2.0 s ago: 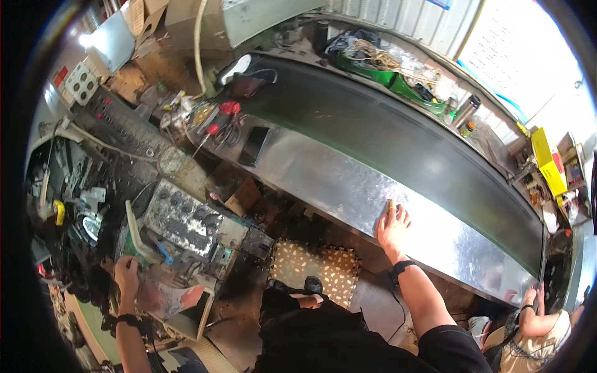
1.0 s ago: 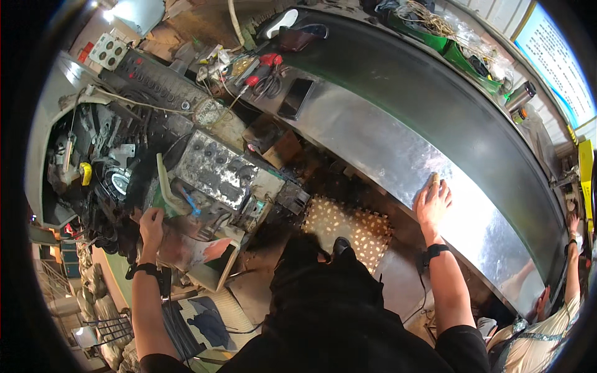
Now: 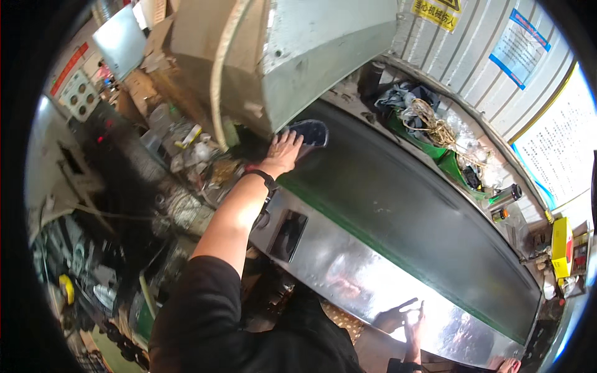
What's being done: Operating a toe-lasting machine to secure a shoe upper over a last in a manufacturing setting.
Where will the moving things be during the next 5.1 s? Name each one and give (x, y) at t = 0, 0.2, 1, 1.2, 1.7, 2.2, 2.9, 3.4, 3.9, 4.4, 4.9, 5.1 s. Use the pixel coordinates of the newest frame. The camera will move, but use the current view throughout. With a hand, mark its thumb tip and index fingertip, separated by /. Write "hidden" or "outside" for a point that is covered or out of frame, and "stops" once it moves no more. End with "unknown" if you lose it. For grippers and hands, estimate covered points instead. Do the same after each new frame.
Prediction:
brown leather boot upper: (303, 138) (311, 148) (413, 278) (414, 281) (417, 294) (379, 279) (369, 299) (236, 360) (106, 367) (94, 335) (96, 322) (98, 320)
green plastic shoe last: (278, 126) (281, 128) (291, 133) (324, 158) (377, 276) (378, 310) (372, 333) outside outside (109, 357) (113, 350) (115, 349)
left hand: (293, 159)/(300, 137) (328, 172)/(322, 168) (284, 157)/(275, 132) (299, 178)/(313, 159) (357, 327)/(364, 323) (372, 227)/(365, 230) (369, 259)/(360, 252) (240, 286)/(230, 271) (109, 340)/(113, 329) (117, 322)/(121, 315) (125, 316)/(128, 307) (127, 315)/(130, 308)
right hand: (403, 315)/(426, 299) (401, 294)/(415, 283) (414, 319)/(421, 312) (410, 319)/(423, 310) (430, 323)/(424, 314) (349, 317)/(396, 311) (342, 332)/(377, 317) (287, 328)/(284, 304) (136, 330)/(135, 323) (123, 304)/(126, 299) (130, 300)/(130, 291) (133, 297)/(132, 289)

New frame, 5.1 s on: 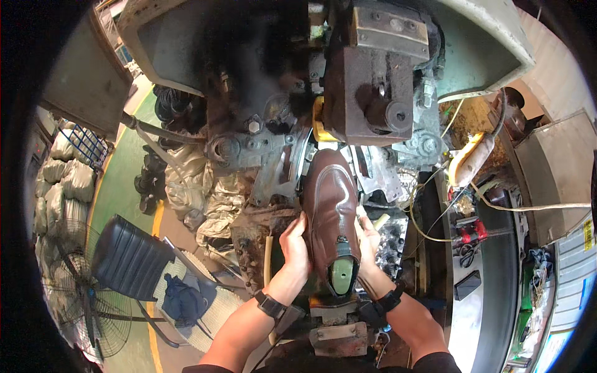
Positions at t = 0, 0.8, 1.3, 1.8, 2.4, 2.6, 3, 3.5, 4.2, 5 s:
brown leather boot upper: (331, 210) (338, 215) (339, 212) (339, 212) (334, 211) (340, 216) (342, 217) (348, 247) (347, 260) (345, 235)
left hand: (302, 215)/(311, 213) (302, 212)/(314, 213) (249, 258)/(254, 259) (361, 262)/(335, 213) (360, 248)/(344, 209) (356, 250)/(340, 212) (351, 245)/(334, 208) (352, 253)/(341, 212) (351, 253)/(339, 214) (348, 249)/(331, 212)
right hand: (353, 217)/(351, 207) (364, 218)/(361, 209) (389, 254)/(409, 245) (379, 256)/(384, 233) (386, 249)/(385, 239) (382, 252)/(380, 241) (380, 250)/(378, 240) stops

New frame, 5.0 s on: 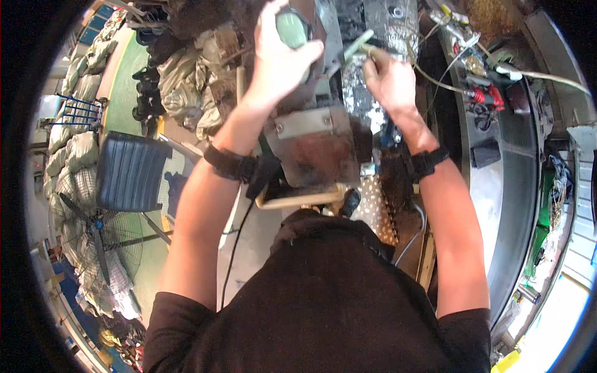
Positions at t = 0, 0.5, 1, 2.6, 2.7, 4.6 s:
brown leather boot upper: (310, 28) (296, 12) (296, 12) (296, 12) (296, 12) hidden
green plastic shoe last: (291, 30) (300, 45) (300, 45) hidden hidden hidden
brown leather boot upper: (518, 98) (518, 98) (518, 98) (518, 98) (518, 98) (473, 263)
green plastic shoe last: hidden (511, 79) (511, 79) (511, 79) (511, 79) (523, 191)
left hand: (316, 43)/(284, 0) (280, 34)/(267, 18) (254, 62)/(251, 57) (432, 192)/(426, 185) (433, 189)/(427, 182) (506, 188)/(517, 193)
right hand: (367, 61)/(365, 55) (379, 59)/(379, 48) (306, 72)/(354, 16) (474, 307)/(475, 304) (477, 292)/(479, 290) (464, 294)/(461, 290)

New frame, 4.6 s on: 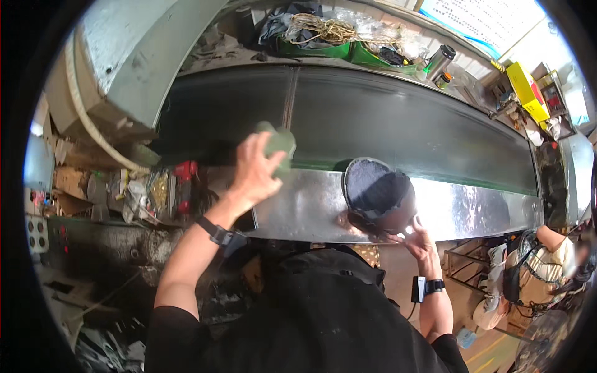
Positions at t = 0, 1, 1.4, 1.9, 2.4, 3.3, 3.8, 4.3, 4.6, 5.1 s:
brown leather boot upper: (380, 196) (378, 218) (366, 225) (361, 222) (345, 222) (334, 221) (329, 232) (249, 315) outside outside
green plastic shoe last: (277, 149) (316, 179) (316, 179) hidden hidden (363, 252) (364, 264) outside outside outside
left hand: (276, 177)/(282, 155) (344, 194)/(349, 186) (325, 191)/(333, 189) (317, 201)/(328, 196) (309, 186)/(322, 186) (316, 180)/(306, 186) (303, 196)/(298, 199) (177, 310)/(176, 308) outside outside
right hand: (415, 217)/(412, 206) (417, 245)/(411, 244) (401, 248)/(396, 251) (400, 246)/(388, 242) (380, 270)/(394, 252) (362, 267)/(376, 224) (394, 262)/(371, 223) (241, 321)/(235, 313) outside outside/(172, 368)

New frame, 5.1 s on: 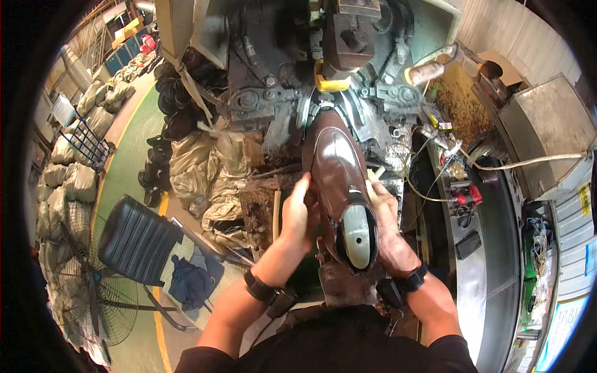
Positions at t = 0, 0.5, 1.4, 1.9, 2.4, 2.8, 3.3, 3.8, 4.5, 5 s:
brown leather boot upper: (336, 177) (333, 159) (335, 161) (336, 154) (336, 154) (333, 150) (332, 154) (332, 154) (334, 161) (336, 161)
green plastic shoe last: (357, 236) (344, 209) (343, 210) (345, 201) (345, 201) (340, 180) (335, 180) (329, 175) stops
left hand: (308, 174)/(327, 172) (310, 164)/(324, 163) (308, 156)/(322, 165) (251, 207)/(255, 210) (284, 198)/(282, 191) (351, 191)/(327, 154) (347, 189)/(323, 154) (345, 185)/(322, 149) (343, 186)/(319, 152) (343, 187)/(317, 151)
right hand: (365, 182)/(360, 173) (354, 168)/(353, 161) (357, 159)/(350, 158) (401, 204)/(414, 195) (401, 204)/(404, 196) (381, 208)/(385, 197) (381, 206)/(382, 196) stops

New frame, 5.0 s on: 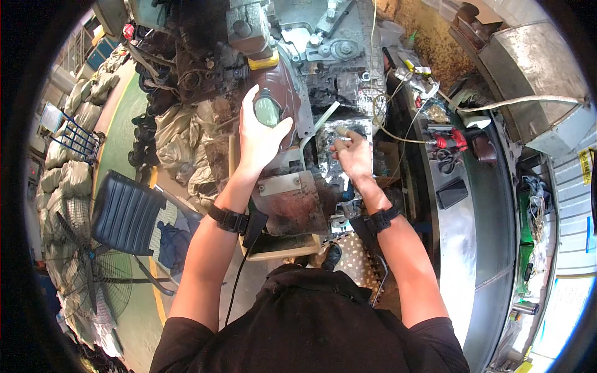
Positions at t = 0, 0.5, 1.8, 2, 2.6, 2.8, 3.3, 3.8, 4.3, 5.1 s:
brown leather boot upper: (277, 95) (278, 92) (290, 184) (334, 206) (468, 323) (483, 355) (483, 355) (483, 355) (483, 355) hidden
green plastic shoe last: (267, 111) (276, 126) (332, 269) (363, 291) (457, 343) (463, 362) hidden hidden hidden hidden
brown leather boot upper: (482, 147) (482, 147) (482, 147) (482, 147) (482, 147) (482, 147) (482, 147) (491, 173) (485, 274) (480, 305)
green plastic shoe last: (475, 120) (475, 120) (475, 120) (475, 120) (475, 120) (475, 120) (475, 120) (475, 120) (499, 149) (499, 261)
left hand: (285, 120)/(255, 87) (254, 115)/(253, 106) (273, 148)/(274, 113) (323, 162)/(339, 141) (394, 249)/(394, 240) (398, 244)/(394, 238) (431, 238)/(430, 232) (480, 182)/(487, 177) (469, 152)/(470, 130) (454, 281)/(459, 290)
right hand: (337, 141)/(340, 132) (343, 142)/(345, 132) (326, 268)/(359, 220) (348, 290)/(421, 283) (475, 338)/(473, 333) (458, 359)/(456, 360) (427, 286)/(444, 274) (462, 302)/(465, 298) (461, 304)/(459, 306) (457, 334)/(456, 330)

